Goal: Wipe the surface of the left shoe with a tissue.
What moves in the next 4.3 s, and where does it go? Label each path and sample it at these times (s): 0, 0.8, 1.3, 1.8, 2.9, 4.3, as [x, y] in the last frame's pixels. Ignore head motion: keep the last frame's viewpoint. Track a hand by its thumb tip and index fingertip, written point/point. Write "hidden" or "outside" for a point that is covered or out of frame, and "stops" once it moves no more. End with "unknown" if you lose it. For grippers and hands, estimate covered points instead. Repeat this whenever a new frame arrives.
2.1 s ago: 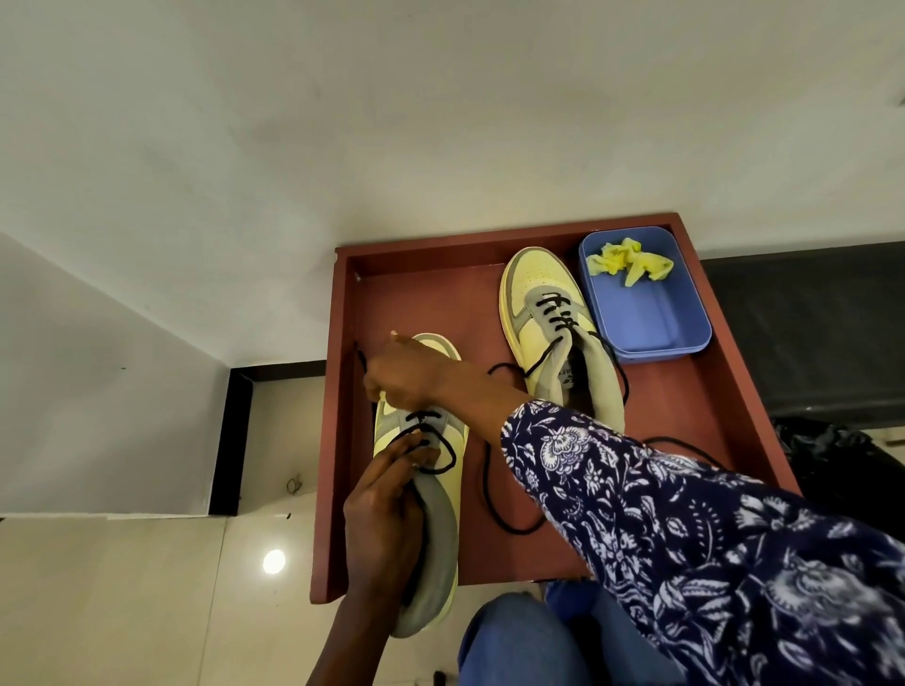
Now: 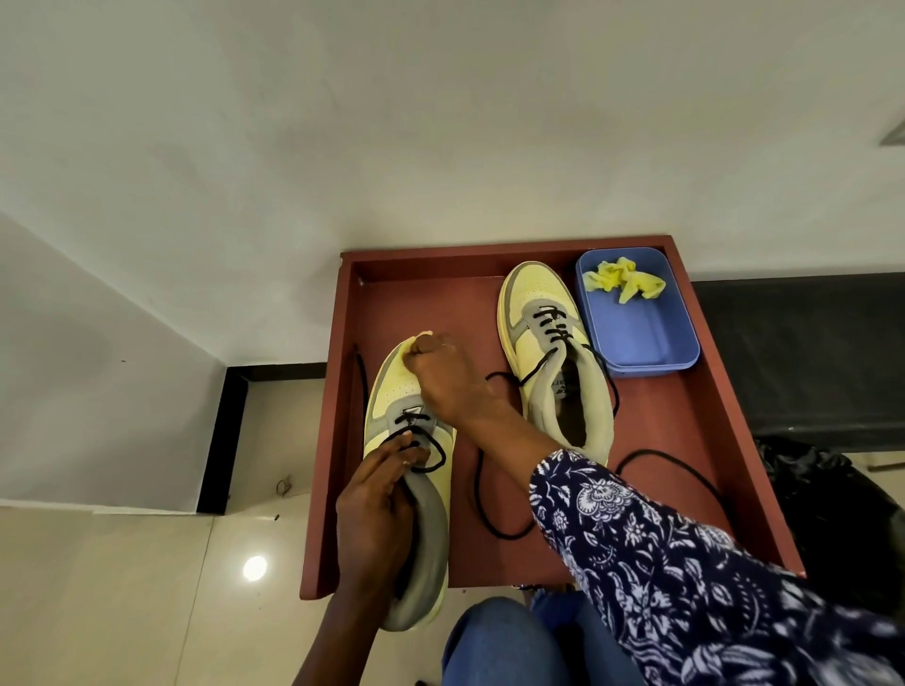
crumpled yellow tissue: [421, 337] [447, 420] [462, 363] [446, 350] [389, 409] [464, 471]
right hand: [429, 369]/[412, 356] [461, 456]/[439, 429] [484, 381]/[466, 352] [462, 385]/[447, 348] [404, 389]/[380, 394] [470, 479]/[457, 451]

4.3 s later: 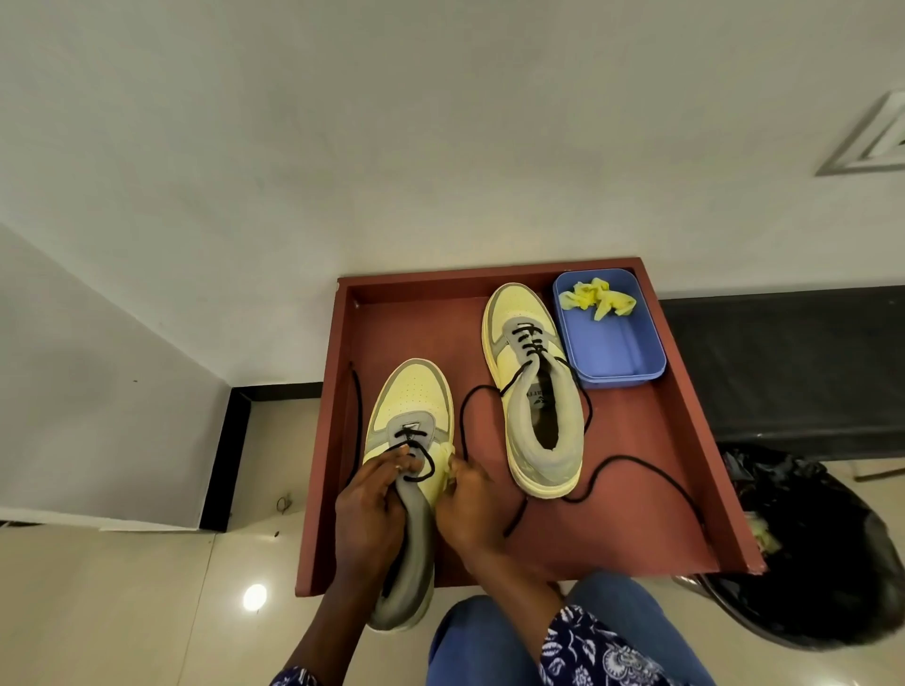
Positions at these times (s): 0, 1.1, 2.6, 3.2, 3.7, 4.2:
yellow and grey sneaker with black laces: [406, 484] [407, 450] [411, 421] stops
crumpled yellow tissue: [450, 477] [448, 435] [448, 509] [455, 462] [450, 503] [447, 516]
left hand: [385, 481]/[412, 459] [389, 440]/[413, 421] [396, 411]/[419, 391] stops
right hand: [454, 483]/[443, 458] [453, 448]/[438, 446] [450, 517]/[431, 501] [459, 478]/[435, 458] [445, 511]/[427, 492] [441, 525]/[439, 506]

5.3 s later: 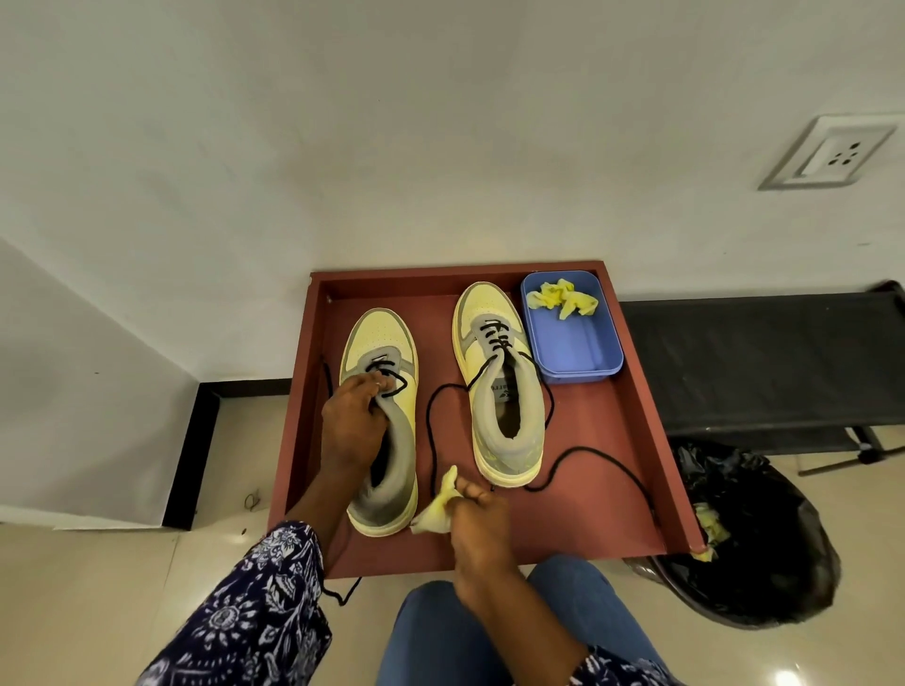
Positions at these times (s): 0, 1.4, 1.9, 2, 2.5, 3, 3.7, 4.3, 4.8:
yellow and grey sneaker with black laces: [380, 414] [385, 426] [359, 465] [357, 470] [357, 479] [357, 476] stops
crumpled yellow tissue: [440, 506] [552, 514] [533, 524] [528, 527] [441, 504] [422, 357] [411, 389] [410, 378] [410, 370]
left hand: [367, 401]/[386, 382] [347, 373]/[332, 380] [340, 416]/[328, 415] [340, 424]/[326, 422] [347, 406]/[316, 400] [358, 372]/[359, 336] [348, 377]/[354, 349] stops
right hand: [450, 512]/[444, 479] [559, 527]/[543, 493] [542, 536]/[524, 500] [537, 539]/[518, 503] [447, 504]/[432, 477] [425, 356]/[410, 335] [417, 404]/[406, 382] [410, 408]/[403, 373] [414, 388]/[400, 363]

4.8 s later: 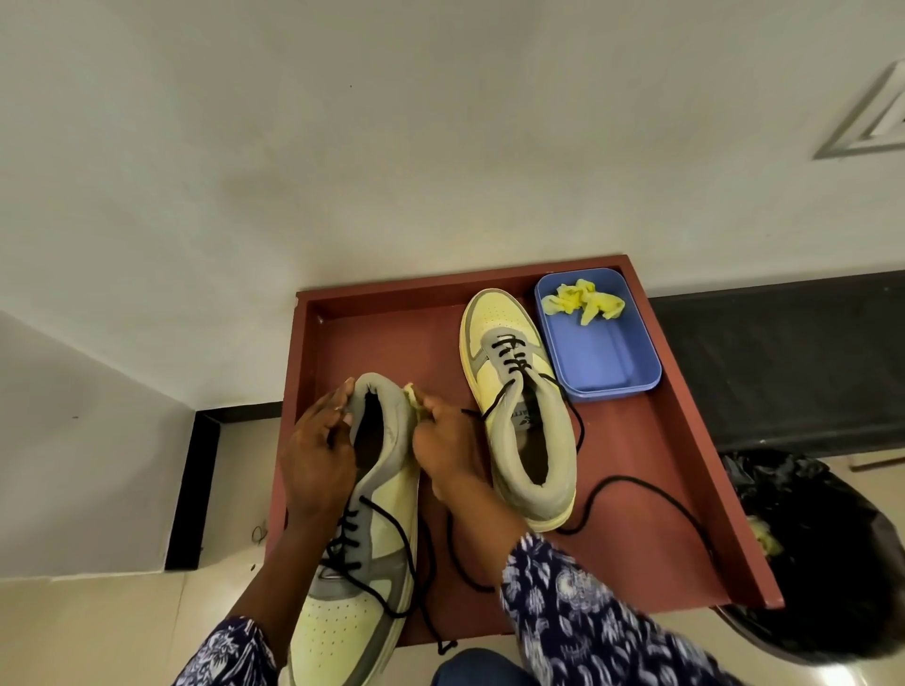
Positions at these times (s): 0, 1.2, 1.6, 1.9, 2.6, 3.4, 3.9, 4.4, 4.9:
yellow and grey sneaker with black laces: [363, 526] [362, 533] [362, 533] [363, 534] [366, 532] [364, 533] [365, 531] [377, 508] [364, 521]
crumpled yellow tissue: [414, 399] [423, 428] [410, 456] [411, 500] [425, 428] [420, 520] [422, 425] [416, 404] [408, 501]
left hand: [340, 418]/[347, 385] [342, 415]/[344, 385] [342, 414]/[343, 386] [342, 415]/[344, 386] [338, 416]/[340, 385] [339, 414]/[339, 384] [336, 415]/[337, 383] [337, 399]/[335, 369] [337, 407]/[332, 383]
right hand: [421, 420]/[403, 390] [422, 438]/[418, 399] [405, 506]/[403, 456] [404, 547]/[401, 494] [425, 461]/[419, 419] [418, 525]/[407, 508] [420, 427]/[419, 409] [424, 428]/[415, 394] [410, 553]/[390, 513]

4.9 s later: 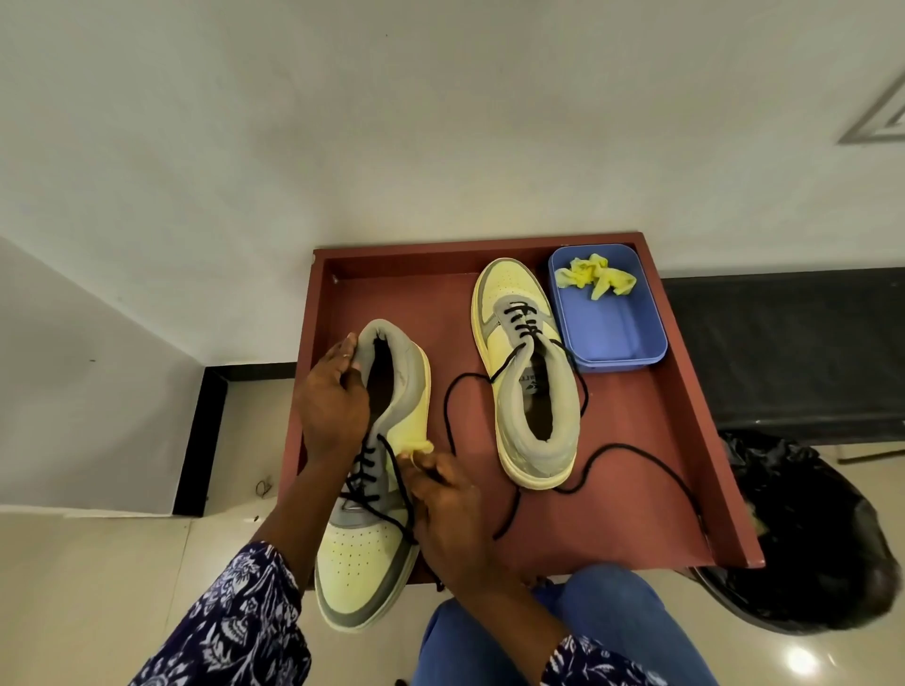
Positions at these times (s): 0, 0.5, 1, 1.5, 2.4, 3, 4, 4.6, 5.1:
yellow and grey sneaker with black laces: [373, 468] [368, 478] [383, 450] stops
crumpled yellow tissue: [416, 453] [409, 455] [411, 394] [413, 466] [433, 381] [427, 509] [430, 349] [429, 450] [409, 452]
left hand: [352, 359]/[348, 337] [375, 421]/[360, 389] [384, 402]/[352, 356] [379, 403]/[343, 361] [382, 402]/[344, 359] stops
right hand: [415, 500]/[398, 462] [425, 470]/[405, 442] [426, 413]/[412, 384] [421, 495]/[401, 467] [438, 394]/[429, 375] [432, 522]/[422, 504] [429, 357]/[421, 341] [434, 469]/[425, 443] [418, 457]/[406, 435]

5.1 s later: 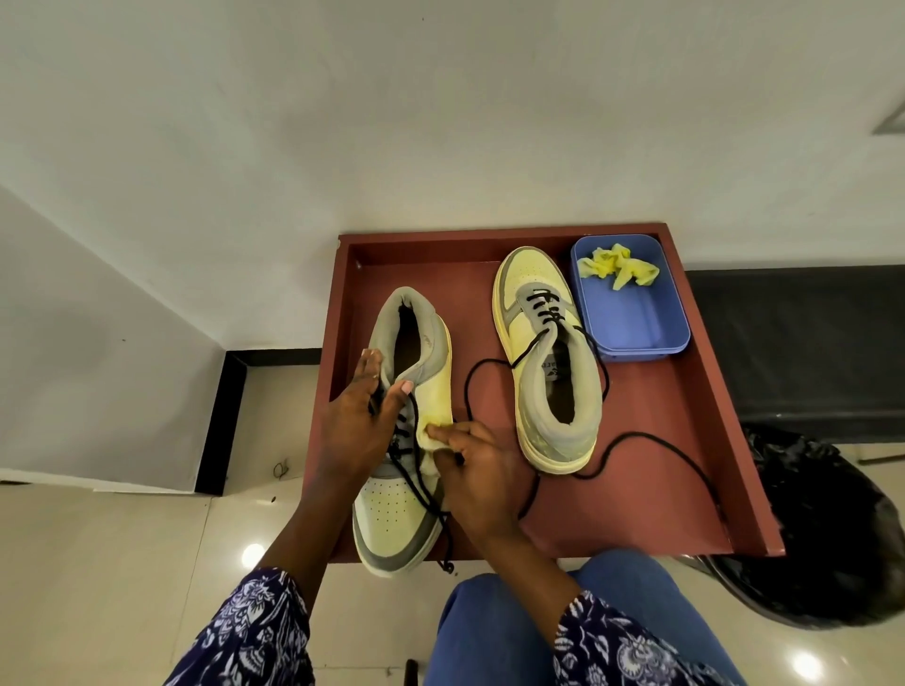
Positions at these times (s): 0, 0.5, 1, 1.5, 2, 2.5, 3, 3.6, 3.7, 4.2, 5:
crumpled yellow tissue: [431, 433] [424, 425] [430, 489] [442, 464] [461, 393] [447, 485] [446, 489] [456, 446] [457, 471] [438, 490] [467, 474]
left hand: [406, 379]/[376, 341] [402, 377]/[376, 340] [405, 375]/[376, 340] [404, 375]/[376, 341] [404, 376]/[375, 344] [403, 373]/[375, 344] [409, 420]/[370, 386] [410, 468]/[358, 436] [408, 466]/[361, 435] [407, 464]/[367, 437] [400, 328]/[360, 309]
right hand: [441, 438]/[429, 416] [441, 437]/[421, 421] [438, 510]/[426, 498] [451, 473]/[445, 456] [460, 407]/[454, 390] [456, 504]/[445, 493] [456, 500]/[447, 483] [458, 465]/[450, 440] [459, 480]/[451, 457] [448, 512]/[434, 484] [485, 487]/[468, 455]

